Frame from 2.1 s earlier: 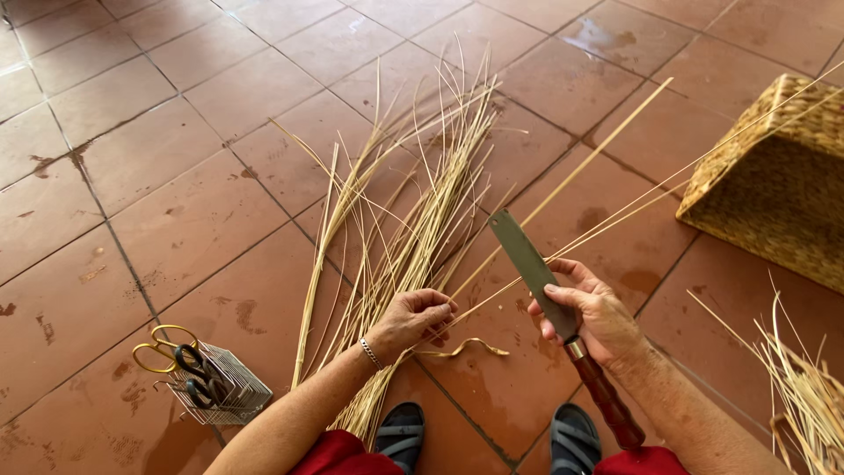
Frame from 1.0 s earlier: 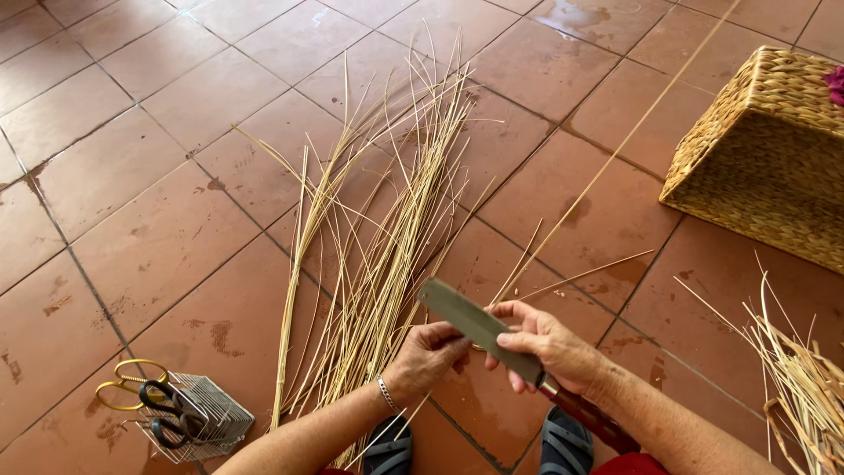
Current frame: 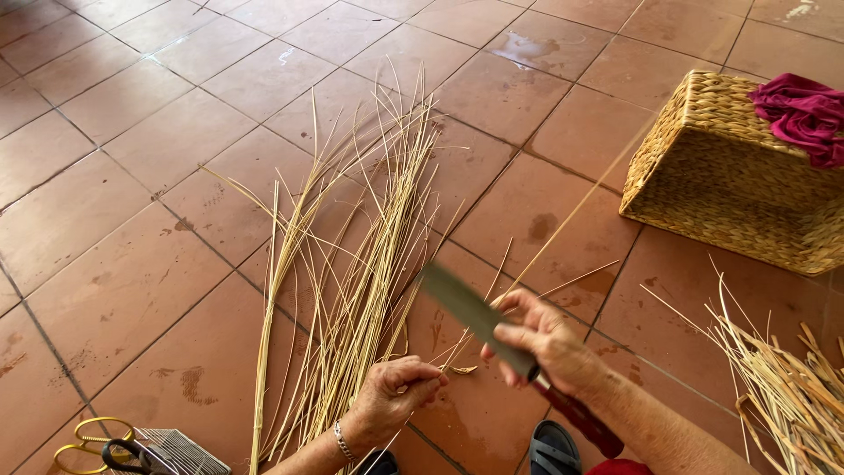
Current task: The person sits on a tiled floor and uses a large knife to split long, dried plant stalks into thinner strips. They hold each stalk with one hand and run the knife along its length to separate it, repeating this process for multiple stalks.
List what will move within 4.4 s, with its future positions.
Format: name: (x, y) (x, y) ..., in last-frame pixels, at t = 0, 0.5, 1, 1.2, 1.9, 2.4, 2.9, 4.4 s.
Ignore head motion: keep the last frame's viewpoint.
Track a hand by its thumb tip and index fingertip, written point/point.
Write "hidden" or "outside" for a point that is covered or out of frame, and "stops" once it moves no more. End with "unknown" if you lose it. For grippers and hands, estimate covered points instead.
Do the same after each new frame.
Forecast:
large knife with reddish wooden handle: (520, 359) (501, 386) (539, 338) (550, 331) (510, 347) (562, 330) (508, 377) (500, 386)
long thin dried stalk: (561, 228) (541, 232) (591, 236) (578, 249) (412, 308) (482, 310) (509, 294) (491, 311)
left hand: (439, 387)/(444, 384) (450, 367)/(452, 355) (434, 369)/(426, 368) (419, 365)/(413, 365) (420, 308)/(430, 305) (431, 348)/(433, 340) (451, 362)/(463, 353) (454, 360)/(457, 354)
right hand: (503, 328)/(496, 314) (478, 351)/(472, 336) (527, 302)/(525, 290) (542, 293)/(538, 281) (504, 311)/(484, 283) (559, 301)/(538, 274) (488, 344)/(475, 330) (477, 355)/(468, 341)

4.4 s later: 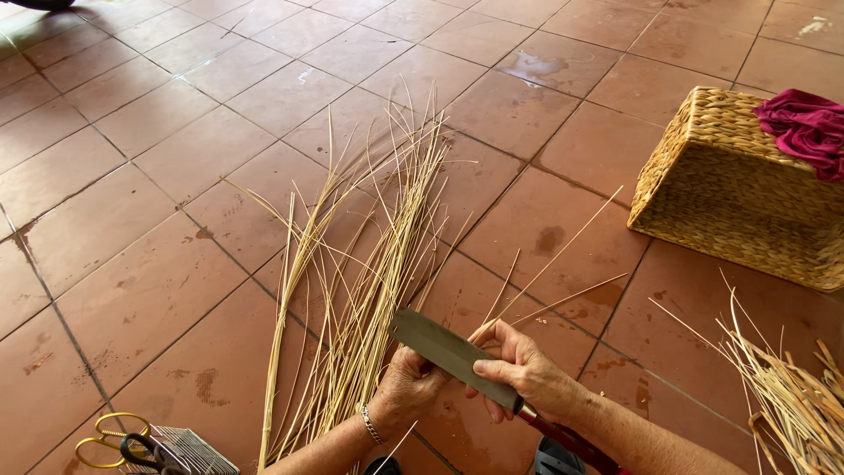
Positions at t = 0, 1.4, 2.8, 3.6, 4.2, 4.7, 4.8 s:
large knife with reddish wooden handle: (502, 392) (552, 339) (592, 336) (545, 361) (583, 376) (581, 382) (591, 377)
long thin dried stalk: (494, 318) (470, 345) (443, 349) (370, 395) (365, 389) (363, 380) (372, 372)
left hand: (458, 365)/(461, 360) (419, 389)/(417, 388) (397, 377)/(401, 378) (446, 345)/(449, 345) (468, 330)/(469, 328) (510, 322)/(506, 317) (522, 321)/(514, 316)
right hand: (479, 360)/(471, 346) (547, 304)/(540, 294) (589, 293)/(584, 269) (535, 312)/(524, 290) (573, 320)/(530, 300) (577, 336)/(532, 313) (593, 329)/(535, 309)

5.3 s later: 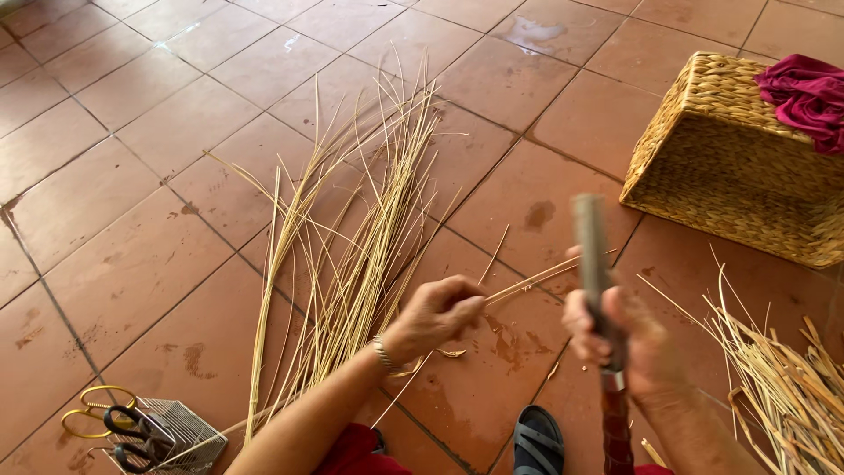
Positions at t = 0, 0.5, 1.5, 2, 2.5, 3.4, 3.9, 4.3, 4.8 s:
large knife with reddish wooden handle: (607, 338) (625, 322) (583, 343) (581, 339) (549, 350) (539, 346) (529, 351) stops
long thin dried stalk: (389, 340) (431, 313) (432, 306) (358, 328) (360, 316) (343, 330) (351, 320) stops
left hand: (480, 305)/(486, 300) (418, 330)/(419, 330) (439, 302)/(438, 273) (490, 276)/(497, 276) (487, 290)/(487, 290) (481, 311)/(481, 307) (485, 316)/(481, 315) stops
right hand: (623, 296)/(577, 264) (676, 261)/(613, 245) (579, 289)/(549, 269) (596, 288)/(546, 261) (573, 291)/(516, 283) (565, 314)/(502, 290) (544, 333)/(496, 305) (544, 334)/(498, 321) (549, 334)/(495, 318)

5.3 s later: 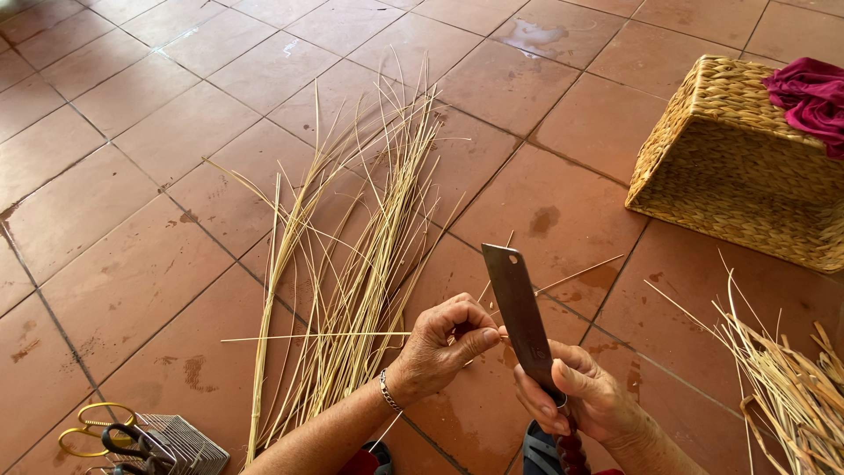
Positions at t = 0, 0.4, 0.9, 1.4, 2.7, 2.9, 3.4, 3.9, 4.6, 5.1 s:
large knife with reddish wooden handle: (541, 372) (539, 373) (534, 370) (545, 361) (557, 348) (549, 349) (539, 356) (527, 366) (518, 371) (517, 357)
long thin dried stalk: (365, 334) (365, 334) (369, 324) (374, 337) (366, 346) (366, 345) (369, 350) (369, 356) (369, 360) (367, 352)
left hand: (497, 338)/(492, 338) (497, 339)/(491, 340) (500, 342)/(488, 341) (487, 336)/(481, 333) (474, 327)/(473, 318) (476, 328)/(475, 321) (482, 336)/(484, 330) (483, 342)/(479, 341) (482, 349)/(474, 350) (496, 340)/(494, 317)
right hand: (561, 361)/(508, 339) (559, 360)/(510, 356) (557, 357)/(507, 339) (572, 346)/(510, 317) (588, 319)/(515, 304) (578, 321)/(508, 307) (566, 327)/(499, 318) (548, 338)/(488, 331) (534, 345)/(495, 352) (523, 325)/(502, 344)

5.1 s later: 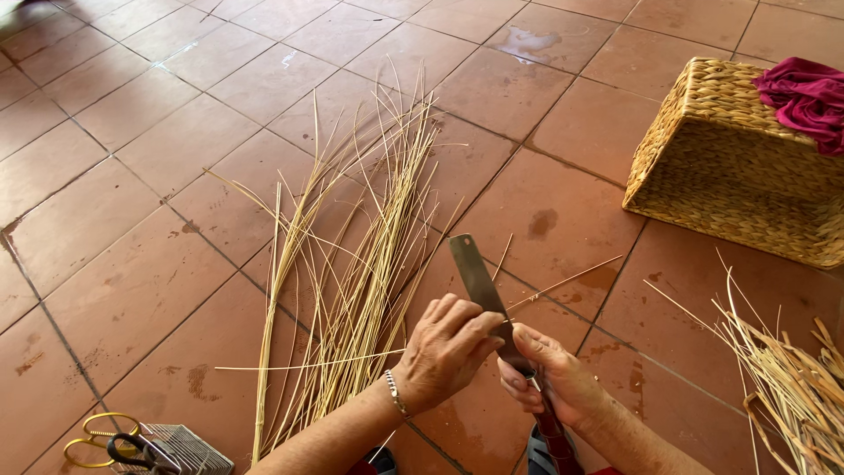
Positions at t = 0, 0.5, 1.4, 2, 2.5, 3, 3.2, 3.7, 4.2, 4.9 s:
large knife with reddish wooden handle: (518, 358) (513, 356) (532, 350) hidden hidden (547, 383) (563, 364) (570, 321) (577, 294) (504, 358)
long thin dried stalk: (369, 356) (364, 358) (369, 354) (341, 372) (320, 395) (300, 418) (437, 406) (440, 387) (432, 360) (451, 335)
left hand: (497, 341)/(495, 319) (482, 320)/(475, 316) (462, 331)/(463, 323) (433, 417)/(429, 412) unknown
right hand: (524, 326)/(503, 345) (514, 322)/(501, 344) (549, 315)/(494, 316) (540, 380)/(478, 390) unknown

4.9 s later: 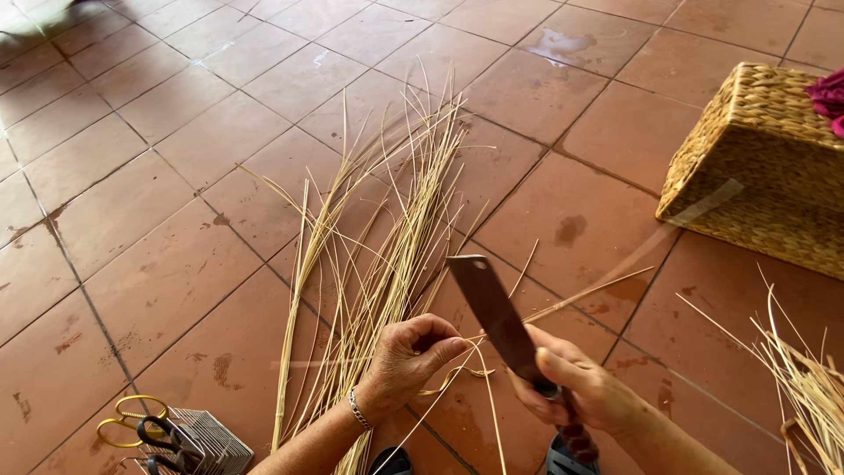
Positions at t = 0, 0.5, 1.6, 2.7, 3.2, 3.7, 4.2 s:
large knife with reddish wooden handle: (529, 367) (533, 332) (539, 313) (501, 344) (516, 347) (534, 350) (556, 353)
long thin dried stalk: (475, 340) (465, 323) (446, 316) (500, 325) (554, 409) (541, 405) (482, 362)
left hand: (462, 346)/(460, 340) (447, 328)/(443, 326) (431, 320)/(437, 325) (466, 336)/(464, 331) (446, 426)/(440, 410) (409, 383)/(404, 372) (448, 377)/(444, 372)
right hand: (546, 350)/(493, 338) (547, 309)/(500, 313) (546, 281)/(515, 290) (513, 315)/(473, 332) unknown

